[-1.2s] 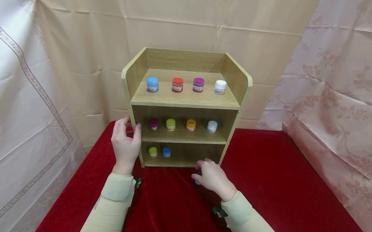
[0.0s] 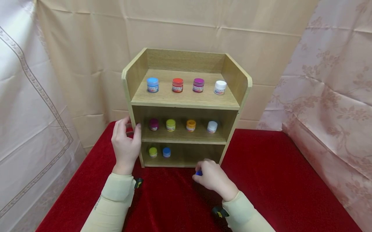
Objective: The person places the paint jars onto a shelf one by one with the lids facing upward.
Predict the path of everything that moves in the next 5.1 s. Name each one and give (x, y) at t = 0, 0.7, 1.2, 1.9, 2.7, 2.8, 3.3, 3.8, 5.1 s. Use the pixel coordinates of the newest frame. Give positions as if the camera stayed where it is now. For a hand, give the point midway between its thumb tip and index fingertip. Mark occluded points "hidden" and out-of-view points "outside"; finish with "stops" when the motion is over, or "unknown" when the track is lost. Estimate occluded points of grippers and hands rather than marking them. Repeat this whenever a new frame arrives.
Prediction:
dark blue paint jar: (199, 175) (206, 168) (195, 161) (188, 153) (185, 153) stops
right hand: (195, 175) (200, 167) (192, 160) (186, 153) (182, 152) (181, 151) (187, 151) (201, 156) (219, 169)

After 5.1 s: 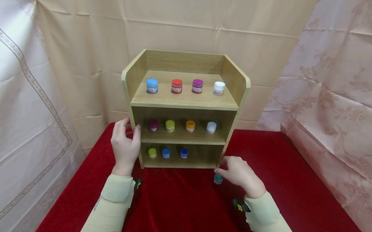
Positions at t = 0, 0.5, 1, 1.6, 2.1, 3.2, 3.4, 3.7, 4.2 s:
teal green paint jar: (218, 179) (218, 179) (218, 179) (218, 179) (219, 172) (206, 157) hidden hidden hidden
right hand: (218, 169) (215, 176) (215, 178) (214, 177) (216, 171) (202, 158) (201, 156) (200, 154) unknown

